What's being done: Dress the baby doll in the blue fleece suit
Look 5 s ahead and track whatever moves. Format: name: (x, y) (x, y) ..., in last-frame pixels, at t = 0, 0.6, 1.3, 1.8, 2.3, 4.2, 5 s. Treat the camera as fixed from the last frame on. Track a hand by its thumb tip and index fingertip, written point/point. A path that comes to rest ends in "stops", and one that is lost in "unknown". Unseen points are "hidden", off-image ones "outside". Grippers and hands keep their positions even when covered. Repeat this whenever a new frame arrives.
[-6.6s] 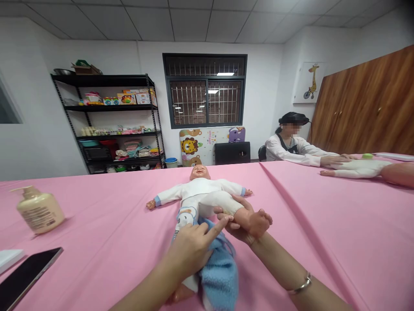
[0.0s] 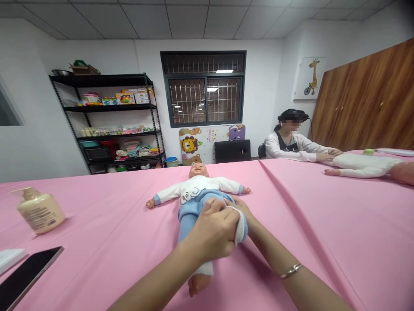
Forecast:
baby doll in white top: (201, 195) (204, 201) (204, 202) (202, 201) (202, 201) (202, 215) (203, 212)
blue fleece suit: (197, 220) (209, 222) (210, 226) (210, 224) (208, 226) (206, 234) (208, 231)
left hand: (230, 233)/(232, 225) (259, 275)/(262, 273) (181, 219)/(188, 206) (185, 221)/(191, 202) (189, 214)/(185, 197) (179, 221)/(184, 218) (181, 217)/(186, 216)
right hand: (223, 199)/(221, 201) (229, 203)/(231, 206) (226, 204)/(224, 197) (220, 205)/(217, 201) (218, 208)/(217, 211) (219, 205)/(220, 211) (226, 199)/(220, 201)

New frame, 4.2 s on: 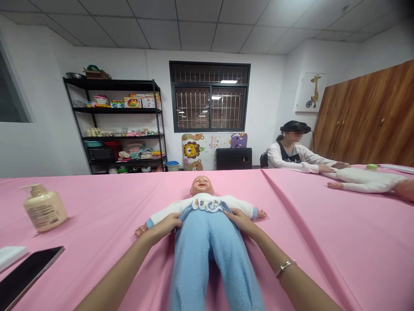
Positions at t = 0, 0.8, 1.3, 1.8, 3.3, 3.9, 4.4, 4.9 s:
left hand: (183, 226)/(187, 224) (184, 222)/(189, 222) (178, 209)/(175, 204) (182, 211)/(179, 206) (186, 210)/(185, 203) (181, 209)/(179, 199) (189, 211)/(190, 208) (184, 212)/(187, 215)
right hand: (223, 213)/(223, 219) (230, 207)/(223, 209) (231, 203)/(235, 204) (230, 207)/(230, 203) (226, 208)/(220, 209) (228, 207)/(223, 200) (229, 207)/(224, 199) (231, 207)/(226, 206)

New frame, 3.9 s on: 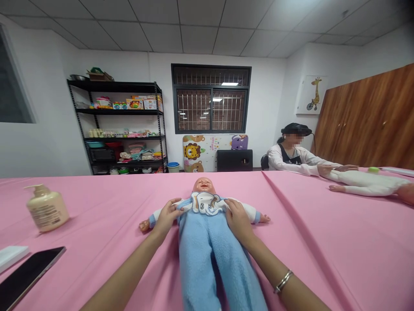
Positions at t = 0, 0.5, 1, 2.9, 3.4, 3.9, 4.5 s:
baby doll in white top: (207, 221) (207, 221) (207, 221) (207, 221) (207, 230) (208, 225) (202, 224)
blue fleece suit: (211, 244) (211, 245) (212, 246) (216, 241) (212, 257) (213, 251) (206, 248)
left hand: (182, 210)/(180, 201) (190, 212)/(191, 210) (186, 214)/(188, 217) (189, 223)/(185, 212) (192, 222)/(190, 203) (192, 219)/(193, 212) (149, 199)/(149, 204)
right hand: (229, 209)/(224, 202) (230, 209)/(225, 201) (232, 208)/(227, 208) (157, 230)/(154, 221) (177, 186)/(183, 190) unknown

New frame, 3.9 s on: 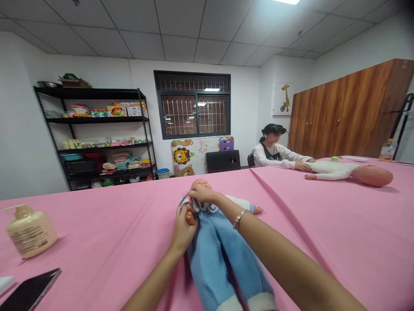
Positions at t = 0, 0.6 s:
left hand: (194, 218)/(194, 211) (150, 205)/(150, 210)

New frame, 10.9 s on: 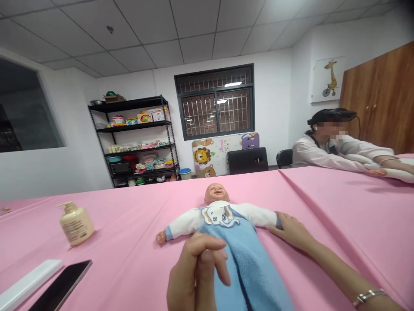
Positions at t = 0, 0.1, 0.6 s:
right hand: (269, 225)/(274, 216) (270, 226)/(276, 214) (273, 211)/(277, 202)

